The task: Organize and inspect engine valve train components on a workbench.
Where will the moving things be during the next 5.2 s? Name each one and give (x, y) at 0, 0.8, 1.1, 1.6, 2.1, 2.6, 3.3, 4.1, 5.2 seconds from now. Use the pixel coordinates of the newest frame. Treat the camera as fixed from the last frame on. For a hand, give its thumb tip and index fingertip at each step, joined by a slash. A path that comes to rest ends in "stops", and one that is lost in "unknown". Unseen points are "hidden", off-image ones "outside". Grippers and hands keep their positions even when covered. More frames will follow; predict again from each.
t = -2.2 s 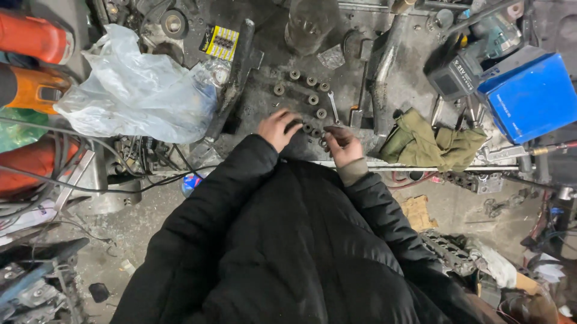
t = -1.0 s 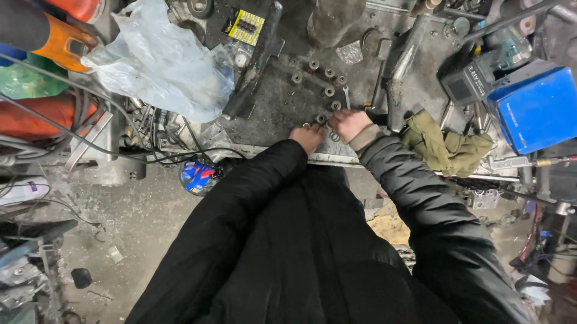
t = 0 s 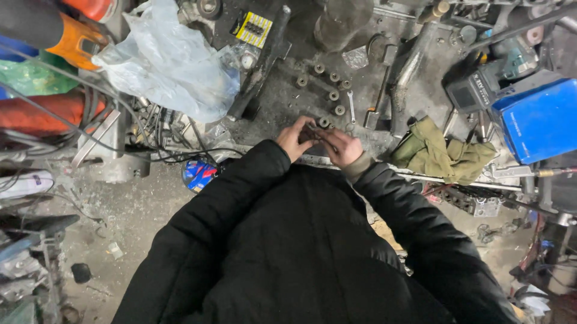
left hand: (316, 143)/(315, 126) (293, 111)/(289, 104) (294, 108)/(292, 98) (297, 112)/(293, 107) (319, 131)/(322, 109) (318, 124)/(315, 117) (324, 139)/(322, 120) (338, 146)/(325, 120) (298, 131)/(295, 122)
right hand: (323, 143)/(318, 131) (338, 103)/(346, 99) (336, 104)/(342, 97) (335, 107)/(336, 100) (322, 128)/(324, 123) (341, 117)/(337, 111) (352, 87)/(351, 83) (352, 86)/(353, 76) (321, 148)/(316, 150)

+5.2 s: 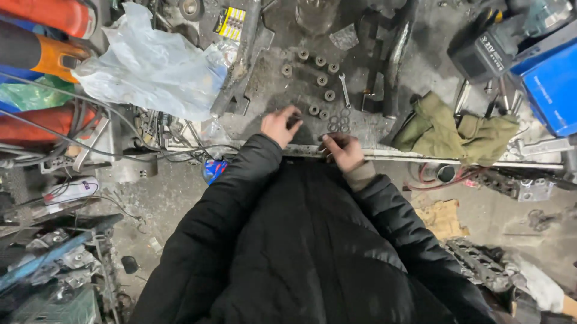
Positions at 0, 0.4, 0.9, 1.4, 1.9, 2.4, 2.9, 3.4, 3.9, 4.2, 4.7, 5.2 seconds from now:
small silver wrench: (344, 90) (344, 90) (344, 90) (344, 90) (344, 90) (344, 90) (348, 97) (347, 106) stops
valve spring with retainer: (314, 110) (314, 110) (314, 110) (304, 110) stops
bunch of thin metal washers: (339, 122) (339, 122) (339, 122) (339, 122) (339, 122) (339, 122) (339, 122) (339, 122) (339, 122) (339, 122) (339, 122) (328, 135)
left hand: (301, 123)/(298, 114) (301, 143)/(304, 130) (302, 139)/(298, 114) (305, 119)/(304, 104) (299, 118)/(299, 103) (298, 123)/(296, 108) (326, 141)/(332, 127) (327, 141)/(329, 127) (323, 141)/(322, 131) (323, 141)/(325, 127) (322, 141)/(325, 125) (313, 140)/(320, 126)
right hand: (326, 138)/(322, 140) (311, 141)/(305, 145) (314, 124)/(315, 122) (304, 111)/(314, 105) (327, 113)/(333, 116) (341, 137)/(349, 119) (345, 138)/(350, 119) (343, 139)/(344, 122) (339, 143)/(341, 124) (336, 140)/(339, 118) (338, 140)/(346, 125) (335, 138)/(341, 122)

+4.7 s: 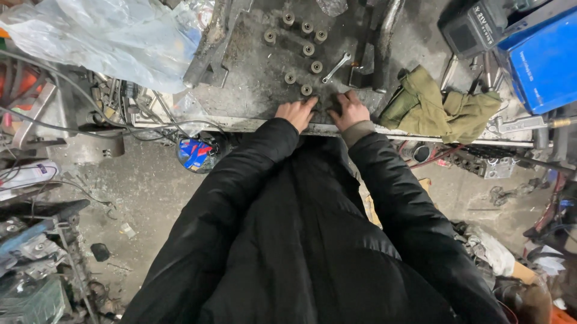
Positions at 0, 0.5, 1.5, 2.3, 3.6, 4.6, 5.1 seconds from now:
left hand: (313, 113)/(316, 97) (303, 113)/(310, 98) (308, 117)/(312, 101) (306, 113)/(312, 102) stops
right hand: (329, 112)/(337, 96) (326, 110)/(331, 93) (327, 116)/(336, 103) (330, 117)/(337, 107) (323, 112)/(332, 97) (320, 115)/(326, 101) (319, 114)/(323, 104)

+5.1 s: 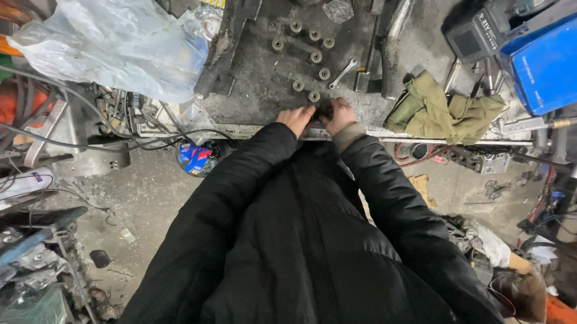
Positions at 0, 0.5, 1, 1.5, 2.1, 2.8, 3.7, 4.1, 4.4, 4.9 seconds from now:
valve spring with retainer: (328, 43) (328, 43) (328, 43) (328, 43) (328, 43) (328, 43) (325, 42) (323, 45) (343, 47) (444, 82)
valve spring with retainer: (298, 86) (298, 86) (298, 86) (298, 86) (298, 86) (298, 86) (295, 84) (295, 85) (290, 80) (367, 82)
bunch of thin metal washers: (322, 112) (321, 114) (317, 115) (315, 118) (312, 119) (302, 116) hidden hidden hidden hidden
left hand: (308, 117)/(312, 108) (308, 122)/(314, 107) (309, 119)/(313, 108) (312, 123)/(318, 105) (308, 124)/(314, 110) (299, 116)/(305, 107) (294, 96)/(295, 75) (295, 94)/(292, 77) (293, 87)/(287, 71) (430, 77)/(440, 60)
right hand: (322, 117)/(327, 107) (321, 119)/(328, 111) (316, 119)/(322, 113) (318, 121)/(317, 118) (318, 124)/(316, 119) (307, 121)/(311, 104) (328, 51)/(324, 34) (324, 50)/(322, 36) (340, 52)/(346, 37) (439, 81)/(447, 74)

